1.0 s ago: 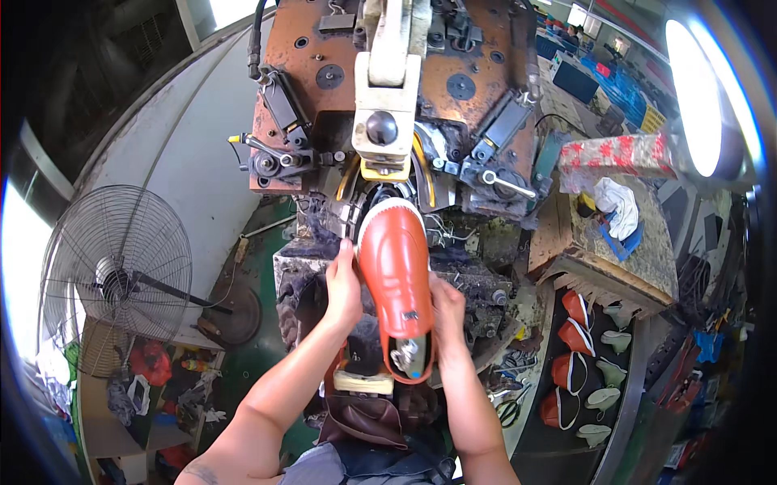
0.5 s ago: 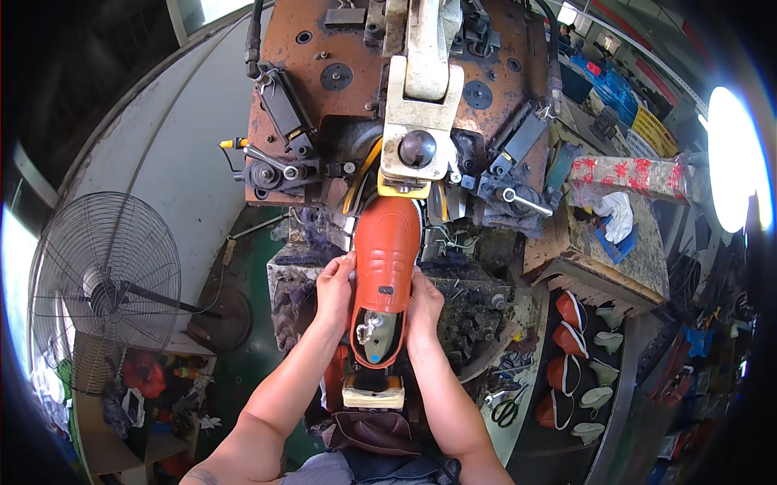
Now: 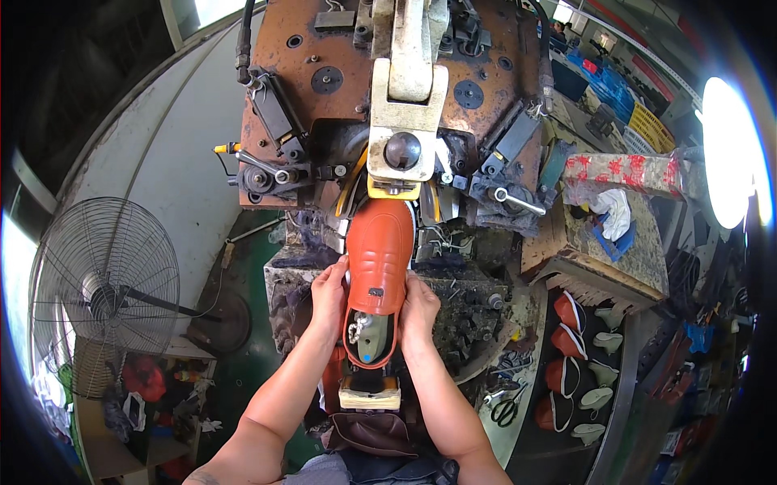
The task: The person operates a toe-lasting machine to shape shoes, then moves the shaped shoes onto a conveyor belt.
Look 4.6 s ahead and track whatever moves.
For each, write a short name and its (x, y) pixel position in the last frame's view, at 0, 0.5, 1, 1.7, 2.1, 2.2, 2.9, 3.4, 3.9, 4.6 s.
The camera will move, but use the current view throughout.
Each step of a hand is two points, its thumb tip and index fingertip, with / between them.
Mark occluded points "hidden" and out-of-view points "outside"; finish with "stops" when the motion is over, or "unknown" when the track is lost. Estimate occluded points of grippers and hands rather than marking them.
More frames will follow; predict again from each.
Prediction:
red shoe on a last with blue dot: (379, 279) (375, 280) (362, 282) (374, 285) (375, 277) (376, 277) (376, 279) (374, 280) (371, 296) (371, 296)
left hand: (341, 259)/(346, 264) (337, 261)/(342, 271) (331, 362)/(333, 349) (341, 263)/(346, 271) (340, 256)/(344, 261) (341, 257)/(344, 260) (340, 262)/(347, 261) (334, 260)/(338, 266) (336, 384)/(332, 361) (417, 411)/(417, 400)
right hand: (410, 274)/(397, 278) (407, 269)/(393, 282) (473, 313)/(479, 309) (412, 268)/(399, 279) (409, 266)/(398, 274) (408, 267)/(397, 275) (408, 267)/(399, 278) (411, 270)/(401, 284) (423, 316)/(418, 320) (469, 440)/(483, 386)

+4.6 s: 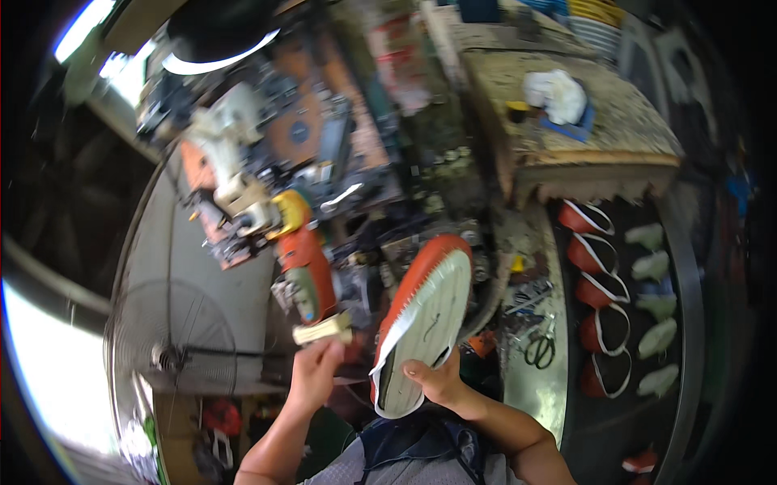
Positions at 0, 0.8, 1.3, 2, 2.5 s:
red shoe with white insole: (421, 325) (588, 434) (648, 436) (659, 447) (659, 447)
left hand: (336, 343)/(349, 339) (605, 432)/(610, 420) (664, 428)/(664, 419) outside outside
right hand: (398, 372)/(413, 316) (546, 437)/(561, 442) (516, 474)/(515, 478) (514, 472)/(513, 473) (531, 472)/(535, 471)

